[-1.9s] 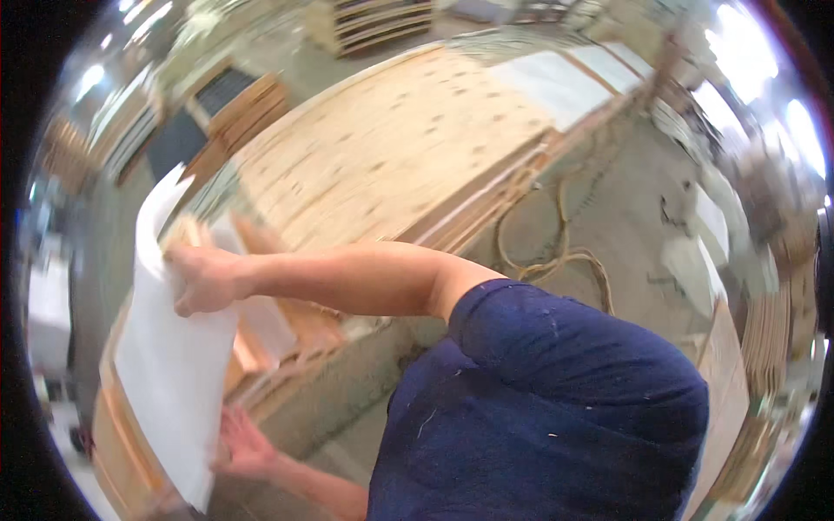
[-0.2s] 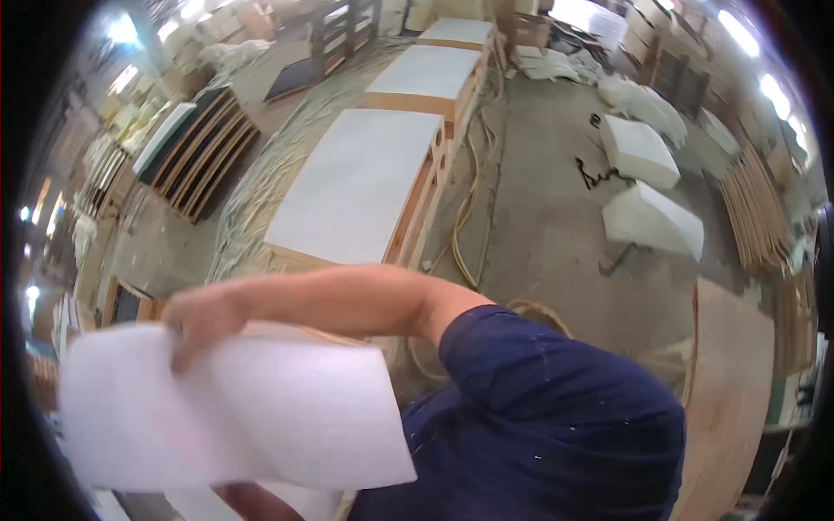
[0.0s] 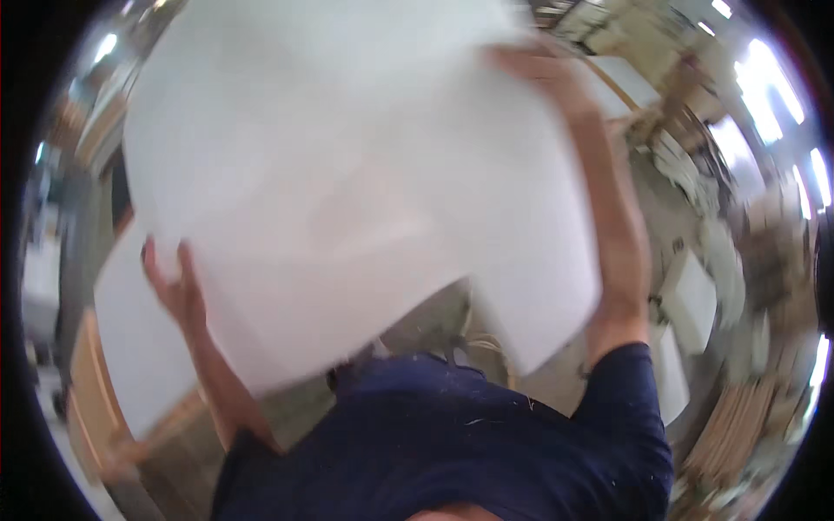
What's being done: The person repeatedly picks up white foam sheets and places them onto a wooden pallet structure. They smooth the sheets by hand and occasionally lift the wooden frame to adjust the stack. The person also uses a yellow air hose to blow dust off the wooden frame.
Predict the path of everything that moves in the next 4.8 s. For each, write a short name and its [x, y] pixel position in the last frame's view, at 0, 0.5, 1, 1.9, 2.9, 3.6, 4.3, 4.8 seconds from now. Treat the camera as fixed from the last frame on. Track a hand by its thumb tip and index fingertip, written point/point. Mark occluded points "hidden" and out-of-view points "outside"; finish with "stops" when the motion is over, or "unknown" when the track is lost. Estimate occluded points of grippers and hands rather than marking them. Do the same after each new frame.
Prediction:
white foam sheet: [358, 182] [496, 105] [437, 117] [427, 130] [418, 130] [410, 134] [442, 148] [427, 141]
left hand: [179, 246]/[150, 237] [365, 158]/[359, 157] [375, 203]/[371, 215] [390, 223]/[383, 233] [384, 198]/[367, 191] [380, 186]/[362, 177] [343, 137]/[325, 131] [436, 186]/[421, 166]
right hand: [505, 56]/[501, 43] [615, 48]/[618, 43] [516, 56]/[516, 44] [507, 75]/[506, 61] [496, 89]/[497, 77] [489, 95]/[492, 85] [487, 69]/[491, 71] [473, 97]/[477, 95]

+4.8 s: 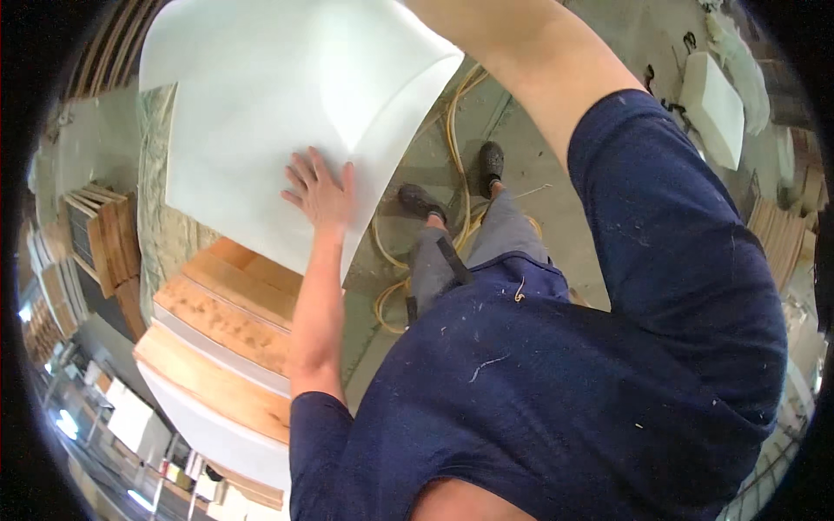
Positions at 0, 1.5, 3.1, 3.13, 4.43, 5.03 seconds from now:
white foam sheet: [287, 117] [352, 20] [338, 24] [334, 23] [326, 37] [326, 104]
left hand: [346, 166]/[308, 149] [491, 40]/outside outside outside [448, 82]/[432, 43] [369, 219]/[350, 191]
right hand: outside outside outside outside outside [434, 45]/[476, 32]

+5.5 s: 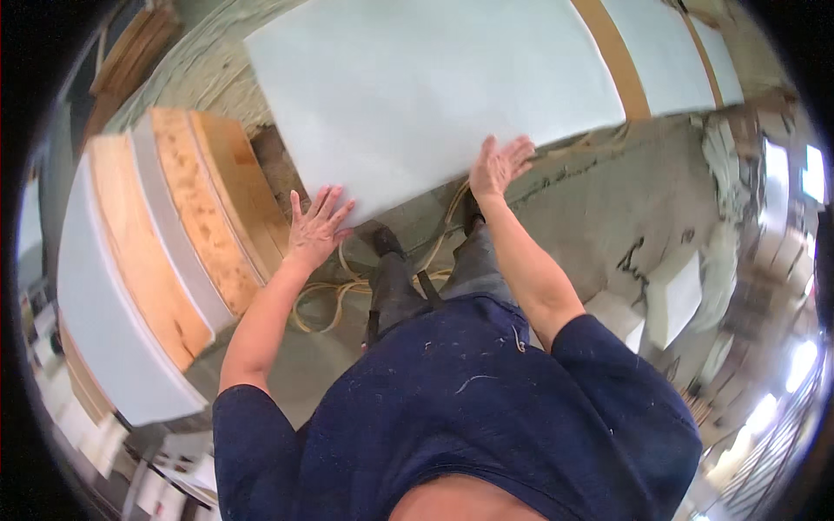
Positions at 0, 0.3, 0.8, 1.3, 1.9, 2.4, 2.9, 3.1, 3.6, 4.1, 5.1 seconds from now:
white foam sheet: [430, 85] [424, 71] [432, 67] [415, 80] hidden [422, 53] [392, 177] hidden hidden hidden hidden
hollow plywood box frame: hidden hidden hidden hidden hidden outside [396, 69] [415, 66] [458, 44] [412, 107] [299, 137]
white foam sheet: [104, 313] [104, 313] [104, 313] [104, 313] [104, 313] [104, 313] [104, 313] [104, 313] [104, 313] [104, 313] [118, 334]
left hand: [346, 232]/[349, 199] [401, 243]/[401, 232] [435, 201]/[433, 171] [430, 198]/[420, 168] [263, 264]/[225, 120] [704, 55]/[630, 33] [509, 106]/[482, 97] [395, 174]/[421, 142] [376, 207]/[388, 179] [400, 212]/[405, 184] [158, 414]/[155, 394]
right hand: [489, 134]/[529, 137] [496, 30]/[518, 11] outside outside unknown

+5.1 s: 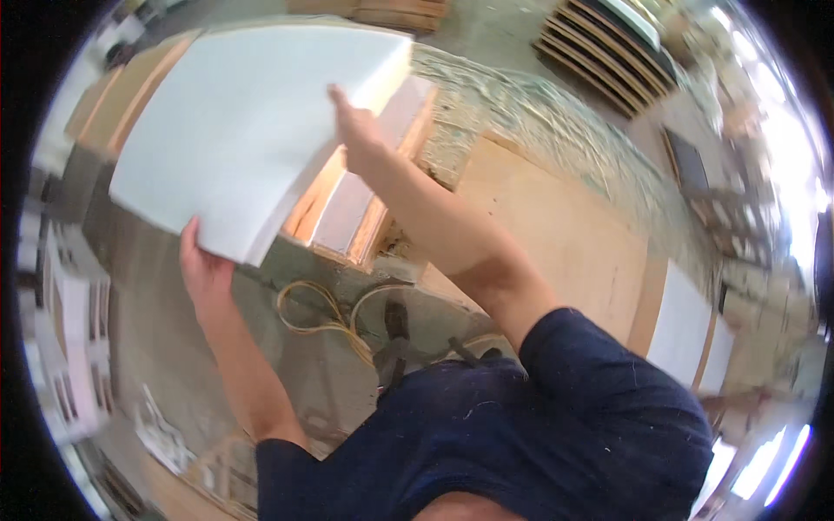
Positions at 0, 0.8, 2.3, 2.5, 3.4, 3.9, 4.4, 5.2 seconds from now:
white foam sheet: [241, 130] [591, 240] [695, 365] [701, 361] [687, 344] [686, 330] stops
left hand: [198, 216]/[210, 203] [518, 316]/[518, 310] [670, 351]/[658, 330] [670, 357]/[663, 341] [647, 347]/[637, 346] [644, 348]/[638, 339] [645, 340]/[648, 327] [662, 277]/[654, 270]
right hand: [337, 91]/[343, 116] [653, 297]/[669, 282] [742, 367]/[741, 358] [739, 362]/[740, 353] [715, 350]/[718, 342] [709, 348]/[712, 341] [705, 343]/[707, 337] [706, 353]/[708, 350]

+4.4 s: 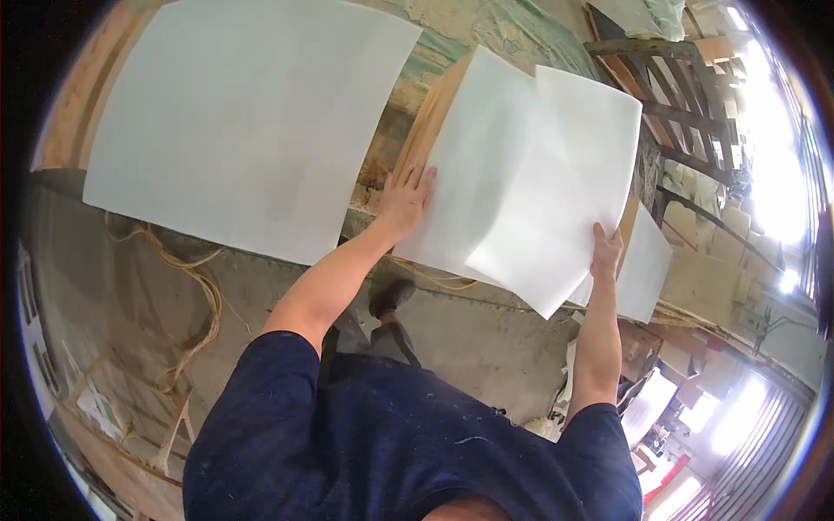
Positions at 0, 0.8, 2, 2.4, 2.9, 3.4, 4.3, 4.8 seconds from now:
white foam sheet: [521, 176] [527, 183] [507, 222] [510, 191] [549, 232] [585, 258] [586, 244] [582, 232]
left hand: [428, 193]/[433, 169] [473, 90]/[458, 82] [484, 131]/[486, 103] [461, 241]/[484, 205] [501, 266]/[516, 251] [551, 313]/[580, 287] [547, 303]/[560, 296] [587, 251]/[596, 230]
right hand: [596, 224]/[602, 216] [596, 244]/[603, 241] [607, 218]/[605, 217] [564, 192]/[569, 188] [608, 246]/[592, 234] [625, 287]/[623, 270] [591, 268]/[588, 261] [627, 171]/[620, 169]

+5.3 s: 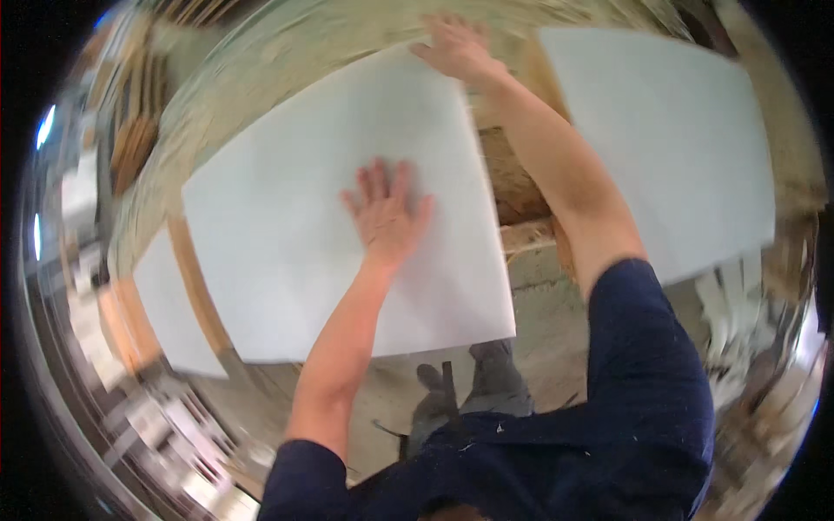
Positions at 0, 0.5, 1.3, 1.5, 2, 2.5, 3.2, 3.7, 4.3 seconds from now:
white foam sheet: [352, 221] [322, 235] [331, 257] [320, 256] [281, 277] [276, 269] [343, 216] [211, 295] [71, 191]
left hand: [424, 199]/[400, 161] [283, 262]/[262, 243] [399, 334]/[403, 304] [364, 336]/[367, 310] [258, 340]/[255, 324] [231, 322]/[234, 297] [283, 103]/[280, 115] [85, 180]/[125, 163] [226, 186]/[236, 151]
right hand: [411, 49]/[427, 17] [388, 88]/[401, 46] [482, 305]/[535, 309] [427, 310]/[484, 314] [330, 317]/[373, 321] [382, 348]/[407, 340] [428, 330]/[418, 304] [434, 483]/[463, 413] unknown

